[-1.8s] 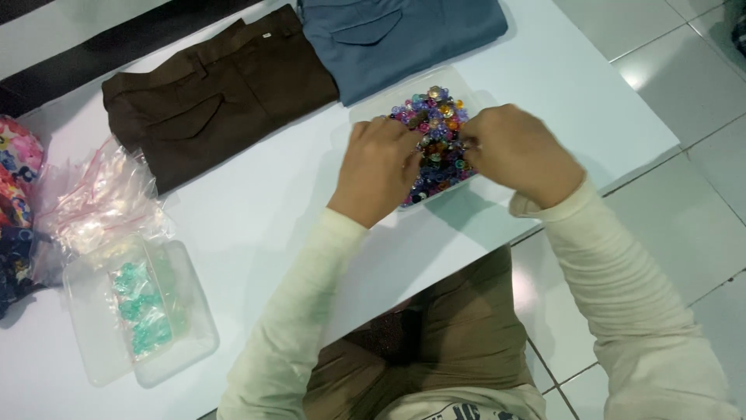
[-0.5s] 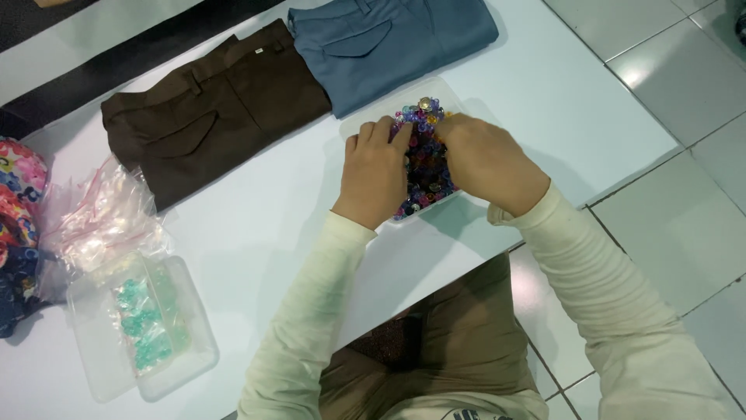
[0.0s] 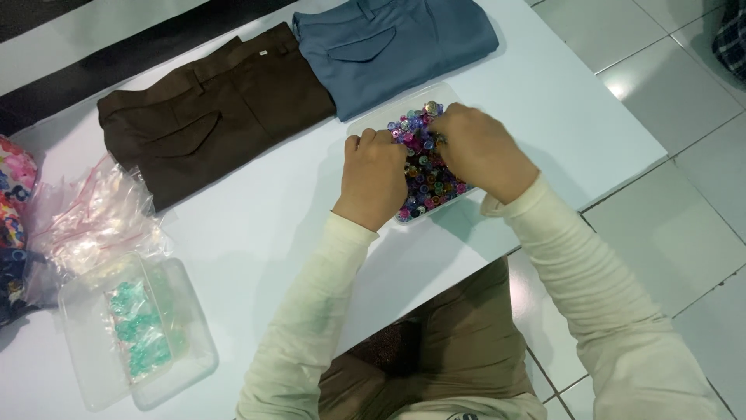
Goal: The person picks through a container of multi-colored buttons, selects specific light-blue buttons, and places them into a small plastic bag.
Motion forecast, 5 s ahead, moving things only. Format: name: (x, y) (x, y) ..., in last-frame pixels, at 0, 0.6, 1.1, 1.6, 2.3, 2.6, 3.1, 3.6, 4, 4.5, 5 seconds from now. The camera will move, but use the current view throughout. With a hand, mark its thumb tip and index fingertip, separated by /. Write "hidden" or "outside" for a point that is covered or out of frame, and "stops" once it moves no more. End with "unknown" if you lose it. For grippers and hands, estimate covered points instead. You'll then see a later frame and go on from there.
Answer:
left hand: (390, 168)/(397, 162) (418, 148)/(420, 121) (418, 139)/(422, 126) (395, 148)/(398, 137) (408, 143)/(417, 128) (406, 142)/(414, 128) (258, 200)/(254, 190) (252, 202)/(248, 191) (250, 202)/(245, 187) (242, 205)/(231, 188) (322, 276)/(295, 247)
right hand: (447, 145)/(435, 135) (426, 138)/(419, 131) (427, 138)/(416, 126) (433, 156)/(426, 157) (425, 142)/(411, 132) (421, 138)/(411, 126) (254, 210)/(245, 205) (246, 198)/(240, 195) (257, 195)/(247, 187) (265, 198)/(256, 183) (330, 269)/(313, 245)

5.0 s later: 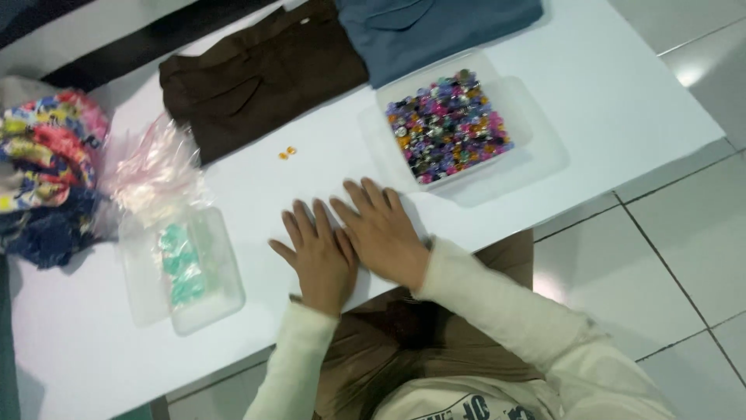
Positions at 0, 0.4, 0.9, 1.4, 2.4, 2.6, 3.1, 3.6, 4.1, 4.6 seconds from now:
orange button: hidden hidden hidden hidden hidden hidden (341, 147) (287, 167) stops
orange button: hidden hidden hidden hidden hidden hidden (368, 173) (298, 156) stops
left hand: (340, 235)/(318, 206) (394, 167)/(406, 152) (408, 149)/(399, 141) (426, 137)/(426, 131) (406, 144)/(412, 141) (420, 144)/(424, 141) (338, 155)/(340, 144) (282, 172)/(279, 167) (284, 171)/(281, 166) (273, 175)/(267, 161)
right hand: (347, 226)/(333, 203) (462, 165)/(453, 152) (453, 133)/(448, 134) (466, 119)/(459, 119) (445, 130)/(439, 128) (454, 112)/(451, 109) (370, 182)/(358, 174) (296, 160)/(293, 157) (297, 161)/(291, 158) (318, 176)/(313, 167)

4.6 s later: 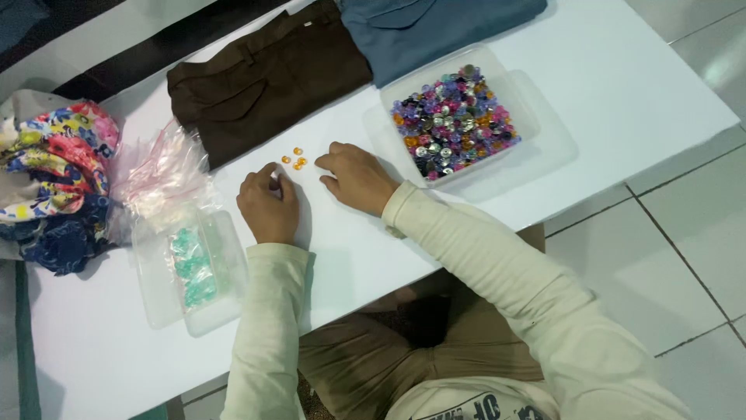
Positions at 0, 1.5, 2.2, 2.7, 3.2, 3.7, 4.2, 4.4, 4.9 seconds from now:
left hand: (280, 179)/(275, 165) (443, 136)/(454, 121) (481, 92)/(485, 81) (478, 103)/(483, 100) (487, 106)/(488, 104) (472, 99)/(476, 98) (430, 141)/(436, 141) (425, 140)/(434, 135) (446, 112)/(450, 118)
right hand: (325, 179)/(320, 170) (488, 142)/(478, 142) (521, 96)/(511, 60) (525, 105)/(507, 70) (537, 96)/(517, 62) (525, 90)/(504, 80) (491, 123)/(467, 119) (487, 120)/(470, 121) (476, 104)/(459, 105)

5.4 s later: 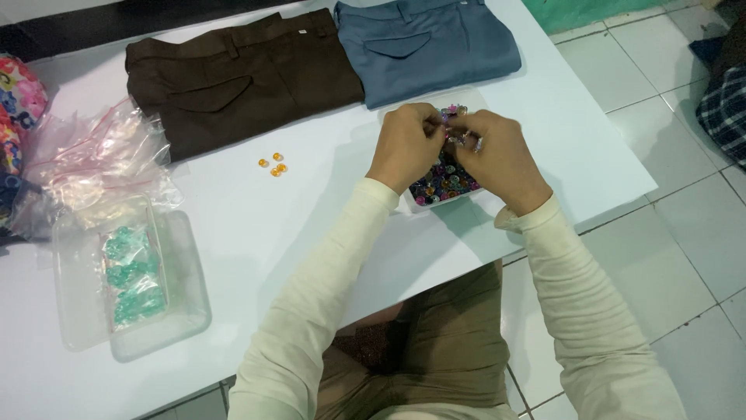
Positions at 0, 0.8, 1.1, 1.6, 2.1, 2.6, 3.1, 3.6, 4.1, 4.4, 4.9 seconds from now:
orange button: hidden hidden hidden hidden hidden (292, 180) (274, 180) stops
orange button: hidden hidden hidden hidden hidden (338, 189) (285, 178) stops
left hand: (441, 125)/(441, 124) (391, 129)/(400, 126) (395, 149)/(404, 141) (393, 130)/(405, 129) (409, 128)/(419, 121) (288, 189)/(290, 180) (268, 194)/(270, 184) (267, 191)/(267, 185) (253, 181)/(247, 165) (263, 185)/(261, 165) (261, 199)/(251, 175)
right hand: (457, 140)/(448, 125) (402, 165)/(403, 139) (429, 156)/(430, 141) (416, 169)/(410, 157) (442, 135)/(435, 127) (331, 203)/(324, 182) (287, 187)/(274, 166) (291, 182)/(278, 164) (300, 173)/(283, 156) (303, 174)/(279, 158) (323, 192)/(308, 164)

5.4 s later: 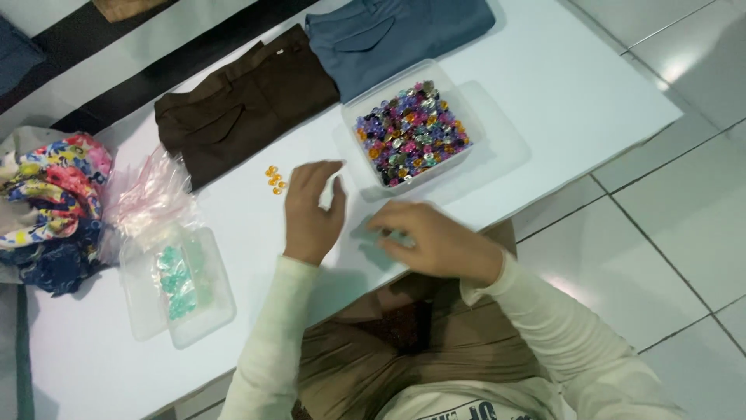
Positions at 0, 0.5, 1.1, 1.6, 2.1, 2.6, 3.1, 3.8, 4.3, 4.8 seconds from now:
orange button: hidden hidden hidden hidden hidden hidden (347, 135) (282, 205) (279, 196) (279, 196)
orange button: hidden hidden hidden hidden hidden hidden (401, 106) (274, 202) (271, 195) (277, 192)
left hand: (335, 181)/(342, 165) (403, 132)/(402, 141) (384, 137)/(391, 138) (387, 126)/(392, 130) (379, 143)/(383, 148) (386, 133)/(390, 138) (338, 142)/(334, 130) (271, 212)/(267, 209) (252, 210)/(249, 204) (173, 187)/(175, 188)
right hand: (383, 243)/(362, 232) (454, 143)/(449, 138) (428, 120)/(420, 122) (428, 129)/(407, 119) (392, 158)/(388, 147) (417, 125)/(407, 123) (400, 106)/(398, 99) (279, 205)/(276, 201) (283, 199)/(273, 188) (286, 197)/(281, 190)

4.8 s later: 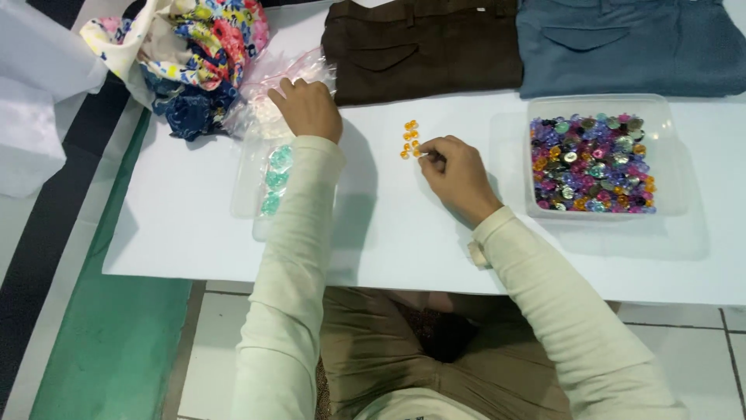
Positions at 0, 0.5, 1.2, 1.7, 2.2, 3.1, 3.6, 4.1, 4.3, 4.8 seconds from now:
small clear zip bag: hidden hidden (283, 80) (258, 64) (421, 99) (397, 83) (394, 94) (406, 92) (395, 96) (393, 97)
left hand: (320, 95)/(319, 97) (314, 94)/(318, 97) (283, 90)/(282, 90) (255, 65)/(262, 72) (412, 98)/(418, 103) (392, 101)/(399, 96) (410, 117)/(408, 120) (402, 121)/(403, 97) (397, 115)/(401, 100) (408, 118)/(414, 110)
right hand: (424, 161)/(422, 151) (426, 161)/(424, 155) (425, 162)/(419, 157) (425, 163)/(419, 157) (432, 123)/(446, 109) (406, 114)/(397, 102) (413, 105)/(411, 107) (399, 117)/(409, 101) (403, 107)/(403, 99) (411, 115)/(407, 106)

